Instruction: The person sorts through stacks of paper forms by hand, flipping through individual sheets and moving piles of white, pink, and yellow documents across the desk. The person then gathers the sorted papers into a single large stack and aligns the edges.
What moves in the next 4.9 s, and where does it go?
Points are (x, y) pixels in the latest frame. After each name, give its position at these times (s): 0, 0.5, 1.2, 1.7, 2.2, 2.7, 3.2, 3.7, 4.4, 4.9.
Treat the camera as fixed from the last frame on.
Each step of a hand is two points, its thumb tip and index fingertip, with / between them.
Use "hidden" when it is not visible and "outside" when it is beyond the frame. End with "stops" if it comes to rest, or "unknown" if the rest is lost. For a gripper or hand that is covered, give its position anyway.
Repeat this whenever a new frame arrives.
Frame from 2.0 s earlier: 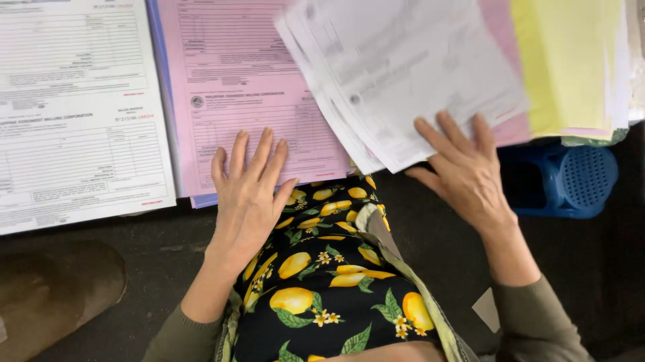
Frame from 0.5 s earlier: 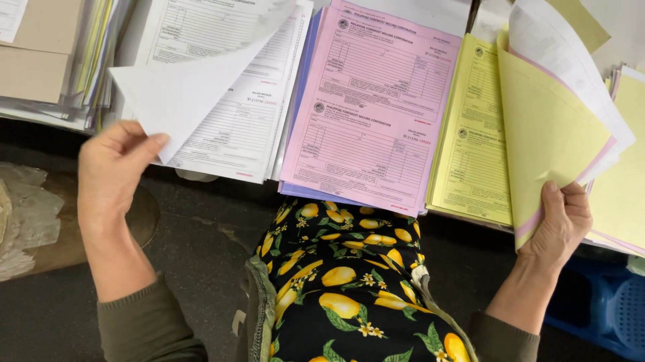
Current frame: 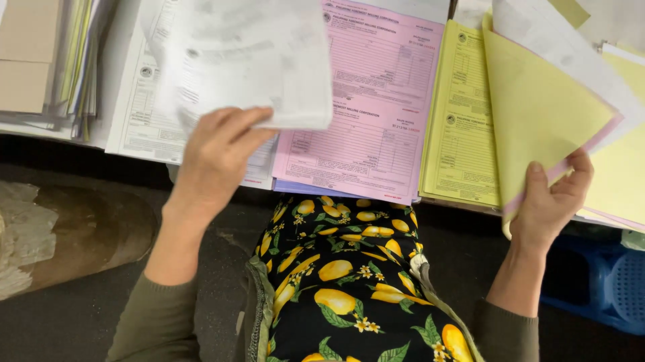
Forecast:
bundle of white, pink and yellow forms: (554, 101) (358, 71) (317, 58) (329, 57) (367, 28) (381, 99) (539, 79) (500, 130) (531, 101) (388, 77)
white invoice sheet: (242, 60) (241, 80) (224, 79) (228, 76) hidden hidden hidden hidden hidden hidden
white invoice sheet: hidden hidden hidden hidden (213, 86) (265, 73) (336, 61) (363, 96) (371, 100) (353, 52)
left hand: (251, 130)/(267, 125) (278, 154)/(283, 151) (196, 121)/(170, 79) (199, 108)/(201, 83) unknown
right hand: (536, 164)/(556, 149) (308, 154)/(307, 120) (342, 90)/(296, 73) (367, 88)/(313, 78) (388, 78)/(358, 55) (376, 191)/(376, 182) (558, 104)/(561, 73) (489, 205)/(490, 190) (528, 113)/(529, 78) (364, 153)/(368, 128)

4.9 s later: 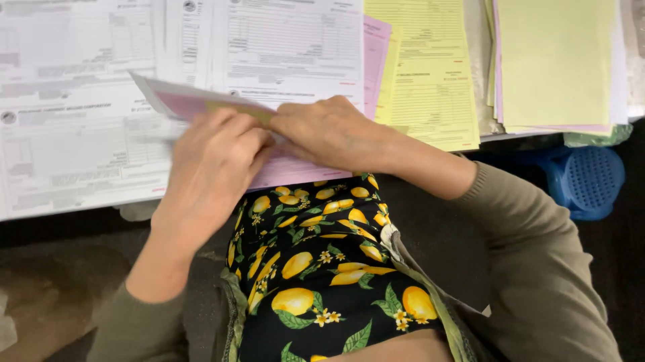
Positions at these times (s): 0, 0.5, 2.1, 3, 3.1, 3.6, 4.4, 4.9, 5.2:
bundle of white, pink and yellow forms: (277, 65) (433, 47) (397, 16) (580, 54) (576, 59) (509, 59) stops
bundle of white, pink and yellow forms: hidden hidden hidden hidden hidden hidden (99, 117) (142, 41) (264, 83)
left hand: (278, 165)/(271, 157) (316, 194)/(293, 131) (270, 1)/outside (123, 103)/(106, 75) (107, 124)/(94, 101) (4, 179)/outside (36, 223)/outside (87, 215)/(55, 188) (111, 211)/(106, 195)
right hand: (287, 151)/(285, 122) (460, 90)/(438, 74) (494, 12)/outside (626, 58)/(635, 46) (621, 78)/(631, 67) (385, 12)/outside (96, 190)/(112, 180) (158, 17)/outside (269, 176)/(250, 159)

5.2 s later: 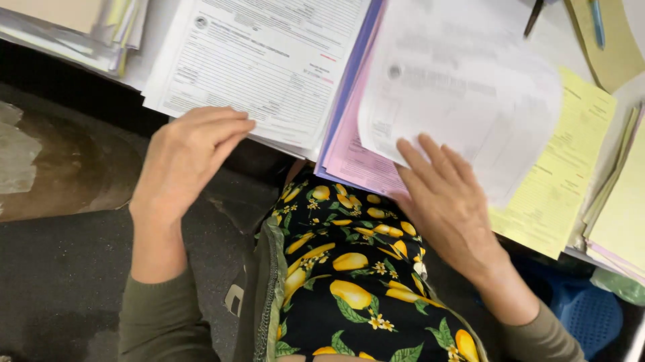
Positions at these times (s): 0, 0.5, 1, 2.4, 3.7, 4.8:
bundle of white, pink and yellow forms: (459, 106) (462, 129) (455, 123) (556, 165) (355, 53) (433, 126)
white invoice sheet: (262, 60) (267, 67) (240, 47) (293, 50) (251, 110) hidden
left hand: (244, 136)/(248, 121) (243, 125)/(232, 118) (220, 82)/(212, 71) (271, 126)/(292, 122) (183, 104)/(157, 63) (169, 109)/(164, 98)
right hand: (401, 180)/(401, 158) (404, 198)/(407, 190) (415, 177)/(426, 184) (500, 216)/(503, 206) (338, 119)/(307, 97) (391, 192)/(392, 186)

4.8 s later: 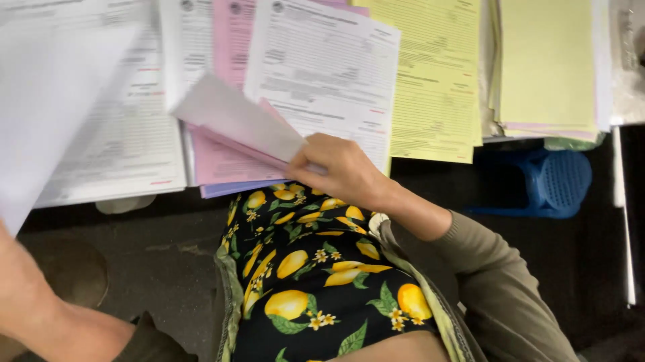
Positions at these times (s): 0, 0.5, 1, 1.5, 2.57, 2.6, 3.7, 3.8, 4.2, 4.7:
bundle of white, pink and yellow forms: (302, 90) (568, 74) (432, 75) (459, 64) (540, 4) (549, 1) (453, 45) (450, 44) (452, 43) (444, 35)
white invoice sheet: (55, 111) (216, 83) (220, 87) (210, 74) hidden hidden hidden hidden hidden hidden
white invoice sheet: hidden hidden (64, 102) (64, 102) (64, 102) (64, 102) (64, 102) (59, 121) (81, 103) outside
pink invoice sheet: hidden (321, 87) (321, 101) (294, 113) hidden hidden hidden hidden hidden hidden
yellow invoice sheet: hidden hidden (374, 131) (390, 106) (397, 81) (397, 81) hidden hidden hidden hidden
left hand: (14, 206)/(7, 195) (252, 179)/(254, 156) (246, 179)/(244, 168) (253, 160)/(239, 153) (297, 189)/(292, 140) (296, 189)/(293, 140) (74, 201)/(50, 170) (84, 219)/(52, 177) (56, 187)/(50, 176) outside
right hand: (295, 176)/(295, 169) (471, 106)/(503, 91) (429, 152)/(431, 144) (481, 103)/(483, 82) outside/(547, 18) (556, 4)/(553, 21) (471, 99)/(471, 90) (471, 97)/(471, 89) (473, 101)/(475, 87) (458, 91)/(478, 60)

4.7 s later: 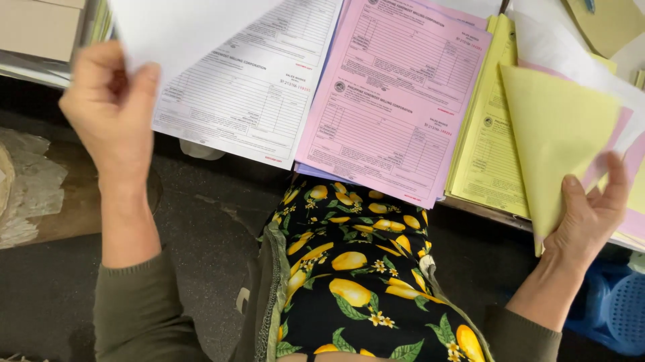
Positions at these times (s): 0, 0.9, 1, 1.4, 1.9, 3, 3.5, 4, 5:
bundle of white, pink and yellow forms: (569, 121) (434, 64) (439, 82) (445, 111) (464, 88) (521, 136) outside (516, 128) (565, 112)
white invoice sheet: hidden (250, 76) (244, 66) (243, 50) (205, 32) (361, 86) (403, 103) (426, 156) hidden
pink invoice sheet: hidden hidden hidden hidden hidden (406, 153) (485, 96) hidden hidden
left hand: (157, 64)/(146, 56) (245, 158)/(246, 116) (230, 152)/(238, 118) (189, 154)/(194, 130) (175, 99)/(172, 97) (349, 172)/(339, 164) (383, 173)/(414, 156) (453, 189)/(457, 185) unknown
right hand: (564, 173)/(595, 153) (457, 44)/(456, 42) (521, 52)/(515, 66) (385, 198)/(405, 178) (425, 144)/(420, 134) (506, 209)/(513, 202) outside (505, 169)/(493, 160) (611, 148)/outside

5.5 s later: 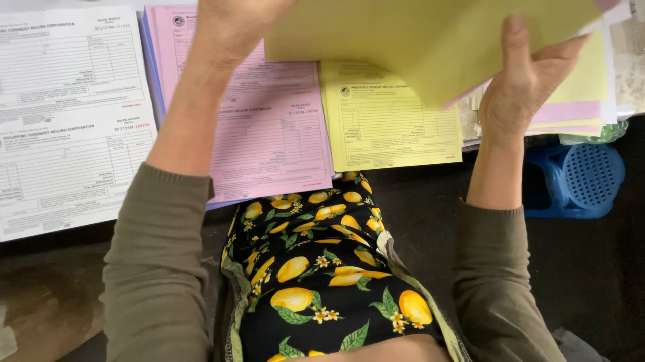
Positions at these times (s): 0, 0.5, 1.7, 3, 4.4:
bundle of white, pink and yellow forms: (423, 40) (467, 55) (495, 67) stops
bundle of white, pink and yellow forms: hidden hidden (72, 139) (300, 90) (304, 99)
white invoice sheet: hidden hidden hidden (66, 152) (70, 116)
left hand: (317, 7)/(303, 7) (251, 7)/outside outside (66, 214)/(59, 208) (224, 173)/(171, 126)
right hand: (503, 33)/outside (548, 15)/outside (95, 215)/(71, 200) (272, 199)/(264, 180) (269, 161)/(294, 172)

